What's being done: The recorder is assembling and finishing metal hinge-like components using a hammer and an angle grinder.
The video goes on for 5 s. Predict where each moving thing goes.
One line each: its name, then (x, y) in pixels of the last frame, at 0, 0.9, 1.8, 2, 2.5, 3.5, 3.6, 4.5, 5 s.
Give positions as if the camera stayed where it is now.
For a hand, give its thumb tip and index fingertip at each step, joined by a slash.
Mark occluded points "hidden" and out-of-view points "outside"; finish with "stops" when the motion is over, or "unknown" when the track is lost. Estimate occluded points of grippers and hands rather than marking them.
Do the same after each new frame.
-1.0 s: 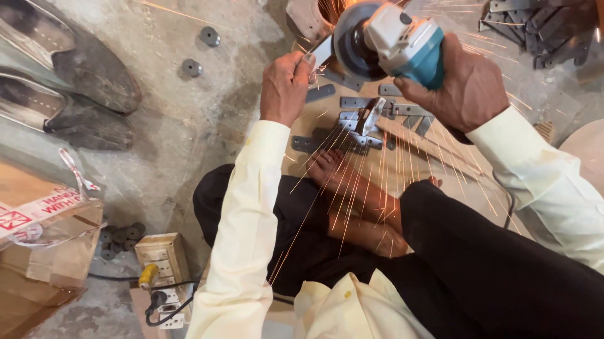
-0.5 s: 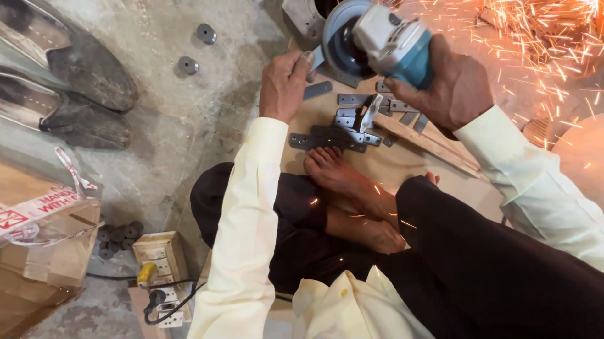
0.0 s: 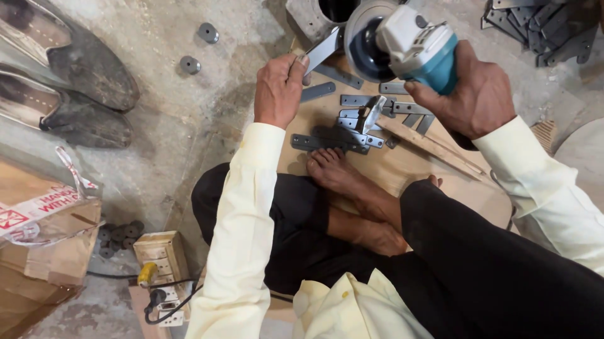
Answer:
teal angle grinder: (429, 61) (447, 60) (502, 95) (505, 102) (496, 79) (523, 71) stops
wooden-handled hammer: (411, 137) (411, 137) (411, 137) (411, 137) (411, 137) (491, 60) (455, 74) (401, 52) (433, 29)
riveted metal strip hinge: (320, 52) (326, 51) (325, 43) (319, 44) (315, 44) (320, 43) (320, 44) (324, 32) (324, 38)
right hand: (412, 87)/(455, 62) (424, 87)/(463, 65) (534, 93)/(485, 99) (545, 106)/(483, 115) (482, 105)/(496, 104) (471, 89)/(483, 71) (427, 79)/(435, 65) (406, 88)/(421, 78) (418, 64)/(441, 53)

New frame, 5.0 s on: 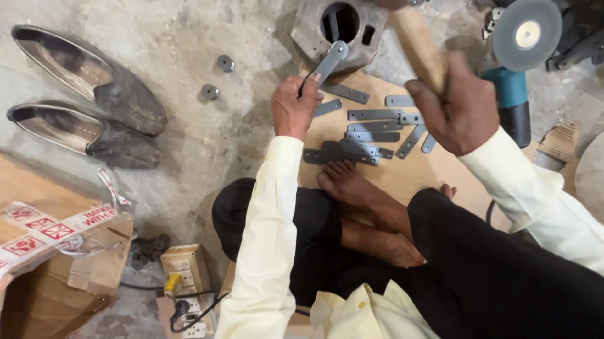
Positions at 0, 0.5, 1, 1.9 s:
wooden-handled hammer: (422, 52) (427, 71) (394, 75) (391, 79)
right hand: (411, 83)/(432, 72) (412, 95)/(423, 75) (401, 107)/(413, 100) (391, 105)/(407, 94)

